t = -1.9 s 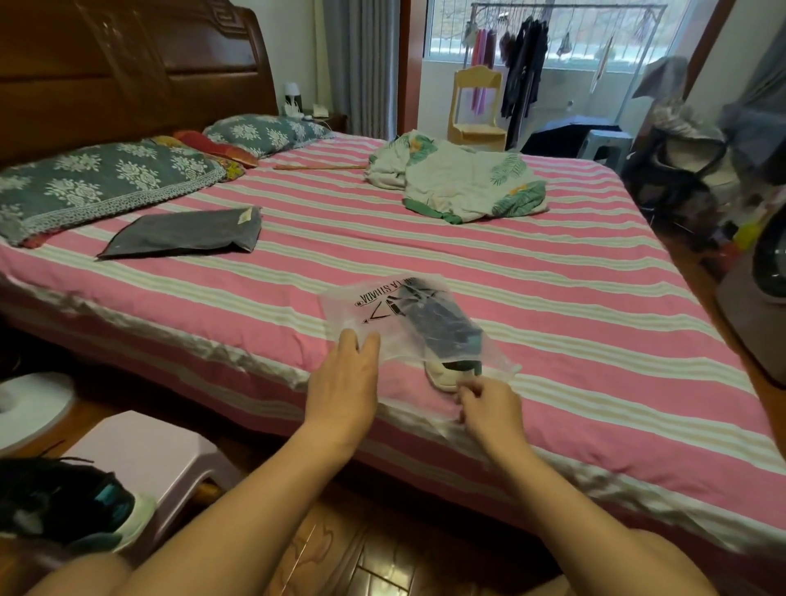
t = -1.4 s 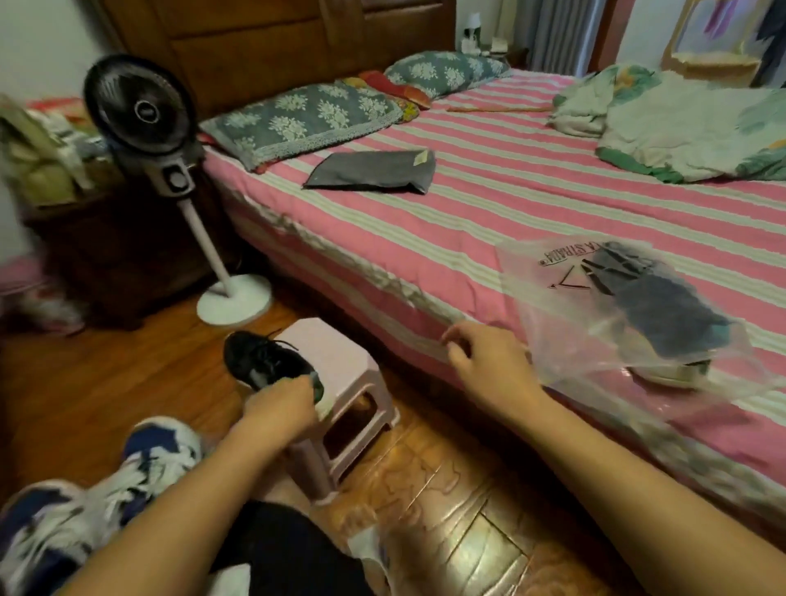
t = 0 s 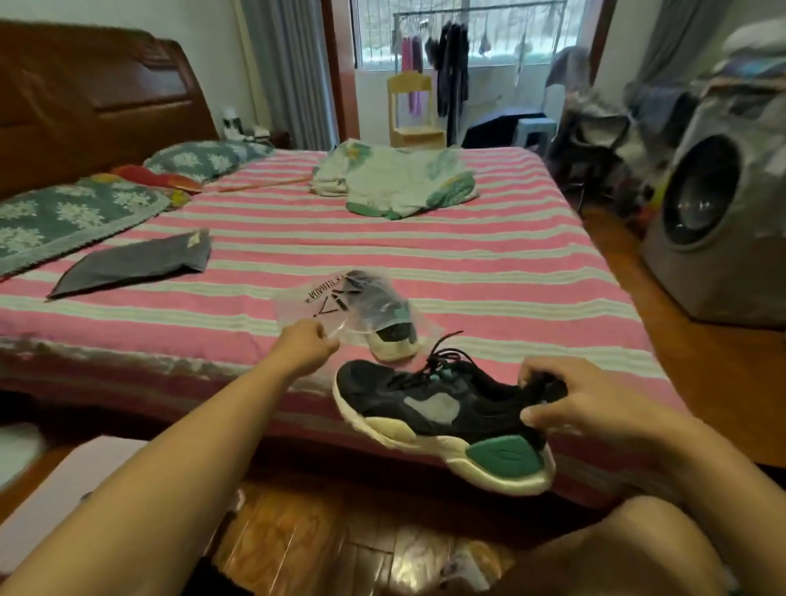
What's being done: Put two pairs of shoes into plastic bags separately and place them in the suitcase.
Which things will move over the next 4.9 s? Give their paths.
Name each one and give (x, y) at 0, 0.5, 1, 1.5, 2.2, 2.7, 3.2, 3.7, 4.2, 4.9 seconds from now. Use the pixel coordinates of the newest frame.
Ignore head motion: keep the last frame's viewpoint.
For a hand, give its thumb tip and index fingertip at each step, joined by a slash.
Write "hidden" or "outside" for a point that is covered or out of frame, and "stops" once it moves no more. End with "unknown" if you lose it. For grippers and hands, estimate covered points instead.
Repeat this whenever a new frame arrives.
black sneaker with green heel: (442, 415) (416, 373) (355, 347) (333, 315) (326, 324) stops
clear plastic bag with black lettering: (354, 313) (343, 298) (349, 293) (340, 299) (346, 319) (347, 324) (346, 332) stops
left hand: (337, 339)/(322, 348) (340, 324)/(334, 328) (353, 304)/(341, 320) (345, 330)/(334, 342) (292, 376)/(292, 371) (297, 376)/(305, 383) (367, 420)/(367, 420) (429, 389)/(433, 389) (409, 379)/(421, 384) (349, 383)/(361, 387)
right hand: (522, 416)/(531, 404) (460, 370)/(471, 359) (358, 375)/(368, 357) (351, 350)/(369, 345) (436, 336)/(436, 353) (435, 339)/(433, 347) (418, 379)/(416, 385) (431, 391)/(424, 395) (428, 389)/(418, 391) (439, 393)/(434, 395)

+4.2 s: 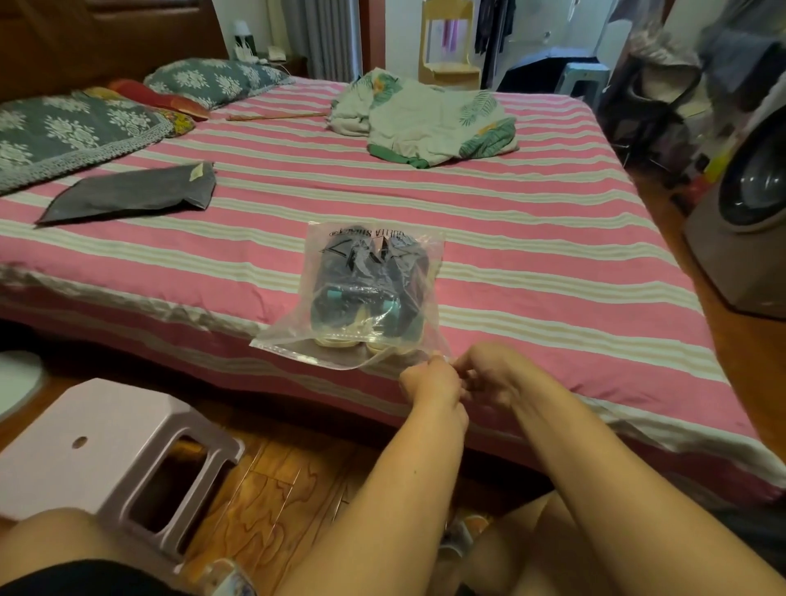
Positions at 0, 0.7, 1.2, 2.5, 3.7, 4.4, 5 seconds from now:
black sneaker with green heel: (400, 292) (400, 292) (400, 292) (433, 251) hidden (496, 241) (496, 241)
black sneaker with green heel: (344, 289) (344, 289) (344, 289) (383, 265) hidden (439, 251) (439, 251)
clear plastic bag with black lettering: (368, 299) (370, 303) (369, 299) (408, 272) hidden (473, 252) (473, 252)
gray zip bag with label: (135, 193) (135, 193) (135, 193) (135, 193) (120, 187) (225, 243) (212, 273)
left hand: (434, 358)/(447, 365) (365, 356)/(378, 361) (296, 364)/(302, 370) (394, 260)/(388, 245) (187, 271)/(182, 252) (131, 312)/(150, 316) (169, 367)/(176, 366)
right hand: (455, 372)/(444, 374) (466, 376)/(461, 379) (442, 367)/(432, 388) (464, 310)/(461, 292) (190, 224)/(194, 227) (339, 258)/(331, 253) (361, 250)/(360, 234)

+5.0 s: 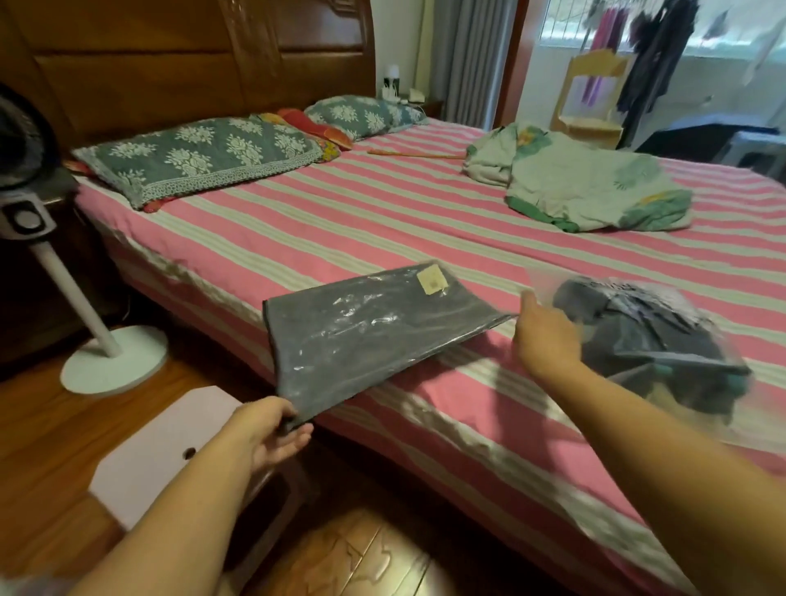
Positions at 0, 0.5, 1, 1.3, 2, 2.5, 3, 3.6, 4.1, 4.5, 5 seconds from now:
gray zip bag with label: (368, 332) (414, 339) (428, 339) (430, 336) (427, 337) (428, 342) (424, 343) (422, 334) (425, 343) stops
left hand: (296, 417)/(300, 414) (436, 430)/(445, 457) (458, 420)/(467, 430) (417, 392)/(428, 395) (416, 394)/(420, 402) (460, 427)/(443, 409) (393, 430)/(416, 418) (402, 415)/(421, 372) (241, 572)/(240, 543) outside outside
right hand: (525, 333)/(527, 314) (450, 410)/(443, 412) (474, 416)/(480, 419) (483, 417)/(492, 418) (462, 410)/(484, 391) (499, 419)/(510, 399) (508, 400)/(514, 413) (465, 383)/(461, 392) (296, 473)/(293, 479) outside outside

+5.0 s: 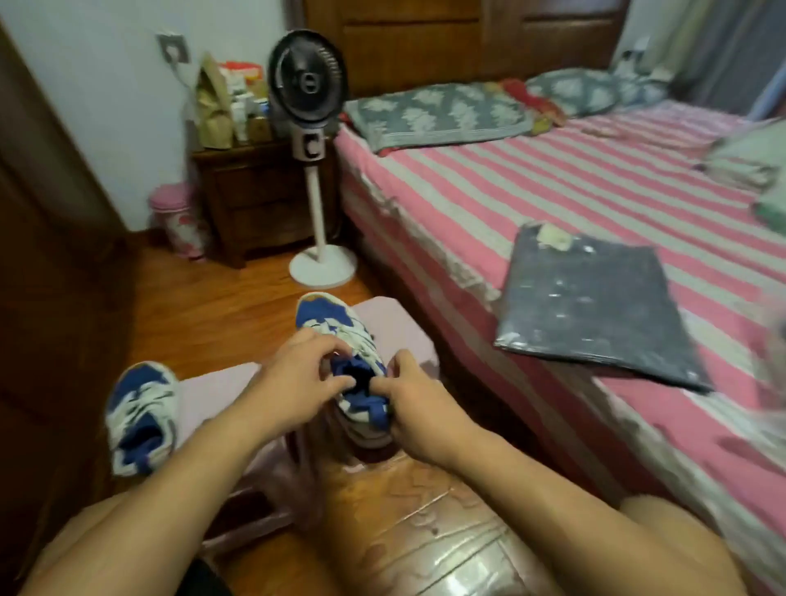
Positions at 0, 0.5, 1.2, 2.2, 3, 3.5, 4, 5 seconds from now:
gray zip bag with label: (592, 305) (640, 295) (639, 266) (705, 272) (678, 263) (671, 277) (678, 274) (628, 273)
blue and white sneaker: (346, 362) outside outside (704, 372) (679, 326) (676, 294) stops
left hand: (351, 376)/(350, 357) (602, 353)/(600, 342) (618, 296)/(607, 308) (690, 287)/(685, 293) (703, 322)/(733, 298) (603, 316)/(670, 271) (567, 335)/(637, 300) (164, 481)/(152, 449)
right hand: (379, 416)/(371, 398) outside outside (762, 406)/(748, 383) (700, 358)/(712, 344) (713, 333)/outside (777, 370)/(771, 345) (171, 483)/(171, 437)

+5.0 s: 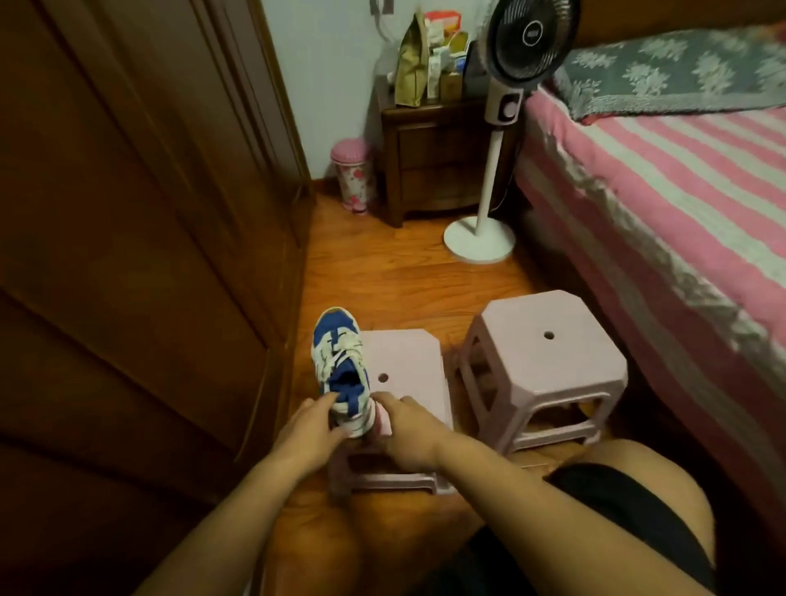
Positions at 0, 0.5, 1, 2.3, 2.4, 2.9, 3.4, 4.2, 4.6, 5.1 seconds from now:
blue and white sneaker: (343, 369) (627, 260) outside outside outside outside outside outside stops
left hand: (353, 428)/(341, 395) (698, 311)/(657, 330) outside outside outside outside outside outside outside outside
right hand: (369, 438)/(366, 393) (644, 329)/(682, 263) unknown

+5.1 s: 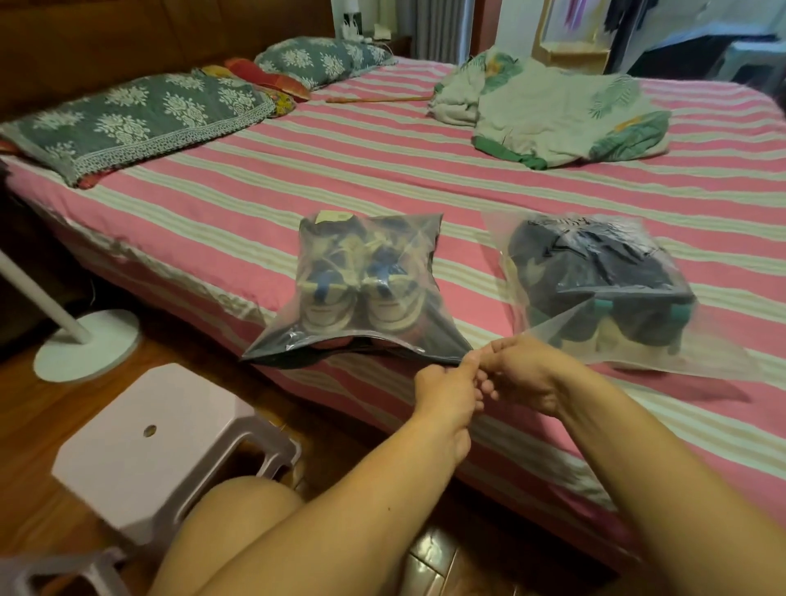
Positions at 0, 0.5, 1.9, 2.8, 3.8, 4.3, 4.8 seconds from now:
black sneaker with green heel: (639, 285) (639, 285) (639, 285) (630, 294) hidden hidden outside
black sneaker with green heel: (560, 283) (560, 283) (560, 283) (554, 291) hidden hidden outside
clear plastic bag with black lettering: (602, 292) (602, 292) (602, 292) (585, 297) hidden hidden outside
gray zip bag with label: (365, 289) (368, 291) (362, 293) (356, 261) outside outside hidden
blue and white sneaker: (393, 278) (393, 278) (393, 278) (388, 252) outside outside hidden
blue and white sneaker: (329, 278) (329, 278) (329, 278) (323, 245) outside outside hidden
left hand: (475, 351)/(483, 372) (396, 349)/(407, 368) (398, 360)/(401, 378) (350, 284)/(353, 278) outside outside outside
right hand: (479, 370)/(468, 373) (484, 356)/(484, 368) (551, 304)/(545, 317) (674, 313)/(666, 313) unknown

